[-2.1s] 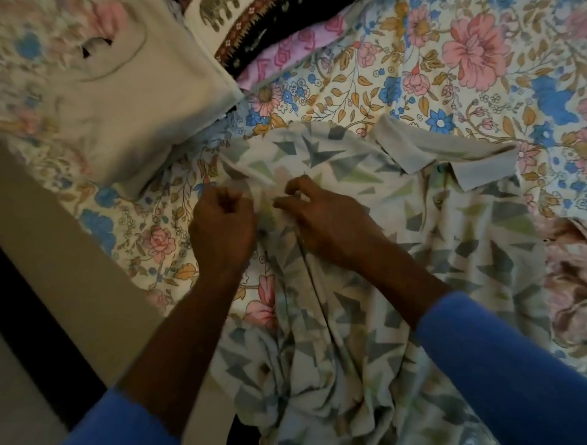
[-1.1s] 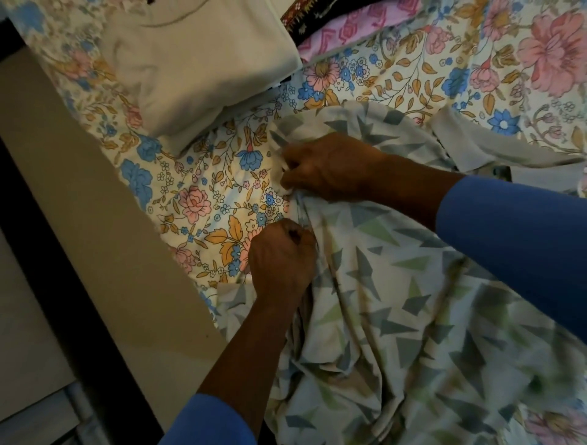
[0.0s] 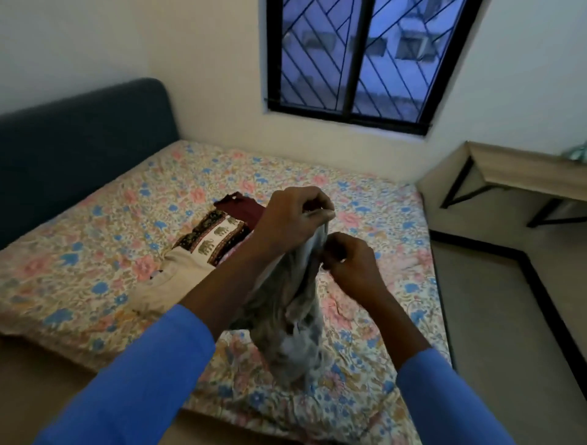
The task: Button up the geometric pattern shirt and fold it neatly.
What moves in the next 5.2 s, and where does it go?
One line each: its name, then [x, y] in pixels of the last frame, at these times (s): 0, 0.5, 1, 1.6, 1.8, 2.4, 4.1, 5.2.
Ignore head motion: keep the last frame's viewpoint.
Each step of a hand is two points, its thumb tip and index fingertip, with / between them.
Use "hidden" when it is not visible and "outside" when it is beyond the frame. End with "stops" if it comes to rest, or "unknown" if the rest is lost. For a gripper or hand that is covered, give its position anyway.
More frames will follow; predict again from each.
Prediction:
grey geometric pattern polo shirt: [289, 307] [362, 312] [387, 294] [363, 321] [382, 316] [373, 277] [324, 279] [307, 282]
left hand: [330, 212]/[329, 209] [363, 213]/[368, 207] [301, 239]/[310, 238] [292, 233]/[300, 229] [292, 237]/[294, 234] [282, 206]/[286, 202] [267, 290]/[266, 285] [235, 316]/[228, 306]
right hand: [316, 248]/[317, 246] [404, 237]/[398, 236] [513, 231]/[505, 223] [485, 271]/[489, 266] [494, 277]/[488, 271] [466, 210]/[462, 216] [384, 288]/[393, 282] [273, 308]/[272, 296]

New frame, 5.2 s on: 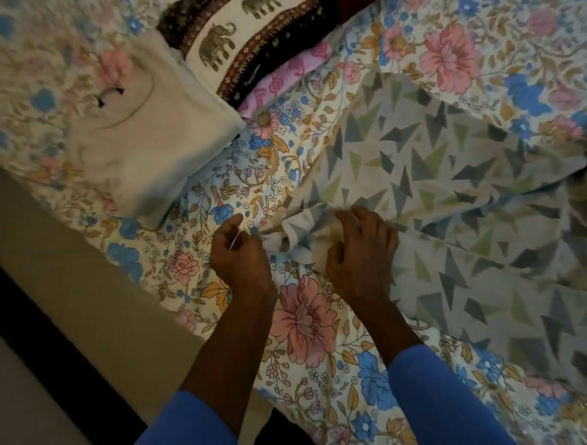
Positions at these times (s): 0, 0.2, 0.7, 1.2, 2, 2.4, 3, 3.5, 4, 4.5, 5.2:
grey geometric pattern polo shirt: [449, 220] [432, 218] [420, 216] [426, 216] [485, 238] [543, 263] [583, 269] [544, 253] [509, 226] [511, 244] [501, 247]
left hand: [254, 242]/[241, 219] [251, 250]/[242, 221] [245, 227]/[244, 222] [251, 230]/[247, 211] [534, 380]/[576, 367] outside outside outside outside outside outside
right hand: [339, 244]/[344, 214] [306, 235]/[298, 205] [301, 194]/[310, 180] [322, 196]/[337, 176] outside outside outside outside outside outside outside

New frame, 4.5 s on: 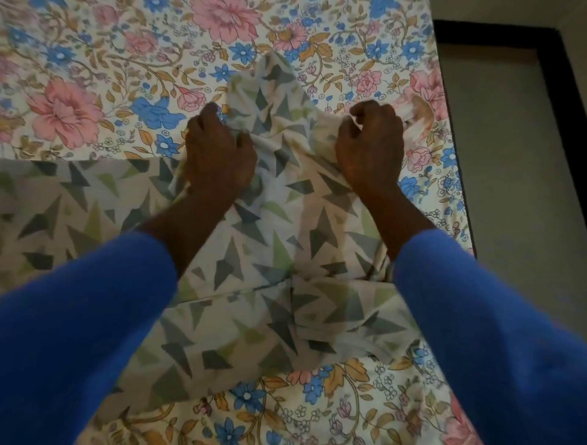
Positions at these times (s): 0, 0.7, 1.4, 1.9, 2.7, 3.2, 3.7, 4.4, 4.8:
grey geometric pattern polo shirt: [220, 257] [226, 259] [187, 293] [191, 291] [184, 298] [149, 309] [171, 303] [132, 309] [114, 313]
left hand: [244, 129]/[214, 111] [242, 76]/[247, 75] [196, 260]/[210, 234] [98, 168]/[104, 153] outside outside outside outside outside
right hand: [342, 119]/[352, 114] [341, 99]/[339, 99] [288, 235]/[287, 218] [241, 212]/[231, 194] [77, 311]/[94, 263] [84, 319]/[87, 269] [82, 319]/[82, 265] [44, 294]/[22, 272] [13, 352]/[11, 296]

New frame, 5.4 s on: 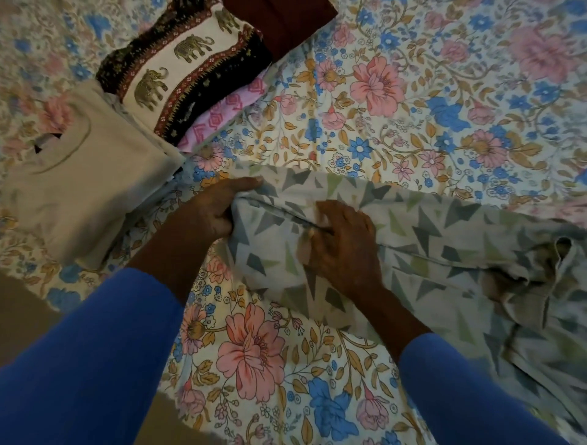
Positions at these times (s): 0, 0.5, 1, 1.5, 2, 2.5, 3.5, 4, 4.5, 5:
grey geometric pattern polo shirt: [408, 271] [487, 292] [475, 294] [466, 288] [469, 289] [552, 307] [570, 289] [410, 312] [380, 302] [382, 299]
left hand: [268, 183]/[272, 187] [527, 288]/[508, 269] [426, 343]/[431, 316] [378, 205]/[356, 212] [383, 252]/[371, 240] outside outside [410, 265]/[428, 271] [339, 231]/[335, 217] [370, 290]/[325, 269]
right hand: [321, 227]/[326, 204] [515, 266]/[463, 262] [476, 244]/[473, 239] [440, 242]/[451, 213] [466, 294]/[484, 267] outside outside [567, 309]/[571, 285] [481, 295]/[480, 296] [450, 320]/[478, 311]

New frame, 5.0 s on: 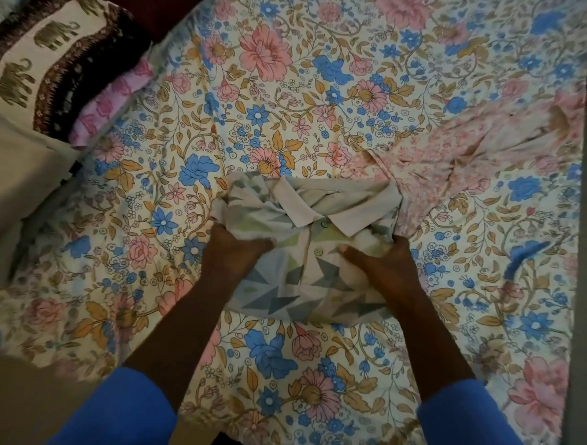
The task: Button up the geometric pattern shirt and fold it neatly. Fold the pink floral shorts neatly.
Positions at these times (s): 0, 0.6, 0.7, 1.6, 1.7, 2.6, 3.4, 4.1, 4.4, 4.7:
grey geometric pattern polo shirt: [310, 250] [184, 245] [59, 212] outside stops
pink floral shorts: [463, 154] [463, 154] [463, 154] [463, 154] [463, 154] [351, 58] hidden hidden hidden hidden
left hand: [277, 234]/[244, 231] [114, 240]/[126, 221] outside/[8, 204] [183, 216]/[176, 180] [252, 221]/[250, 188] [312, 52]/[301, 44] unknown
right hand: [346, 242]/[379, 234] [216, 240]/[219, 212] [123, 201]/[133, 167] [248, 185]/[267, 166] [326, 206]/[362, 182] outside unknown

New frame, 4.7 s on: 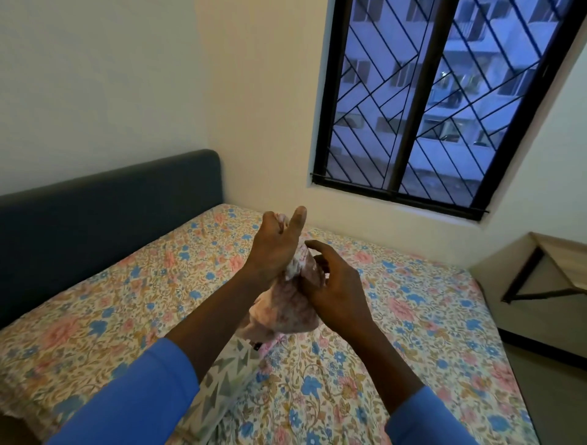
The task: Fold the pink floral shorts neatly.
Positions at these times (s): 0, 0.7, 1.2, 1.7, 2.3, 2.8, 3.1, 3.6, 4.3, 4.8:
pink floral shorts: [289, 298] [307, 317] [314, 331] [308, 346] [345, 407] [405, 375] [403, 340] [413, 367] [432, 355] [394, 357]
left hand: [306, 209]/[292, 228] [273, 222]/[266, 237] [253, 280]/[255, 275] [303, 340]/[301, 335] [331, 372]/[345, 357] [369, 348]/[368, 329] [394, 306]/[391, 287] [339, 325]/[332, 336] [355, 330]/[361, 339] [305, 352]/[308, 342]
right hand: [293, 274]/[302, 242] [355, 277]/[353, 272] [355, 310]/[353, 302] [319, 345]/[320, 341] [347, 370]/[344, 358] [415, 318]/[407, 308] [426, 292]/[419, 279] [395, 280]/[405, 298] [480, 254]/[479, 282] [464, 320]/[459, 344]

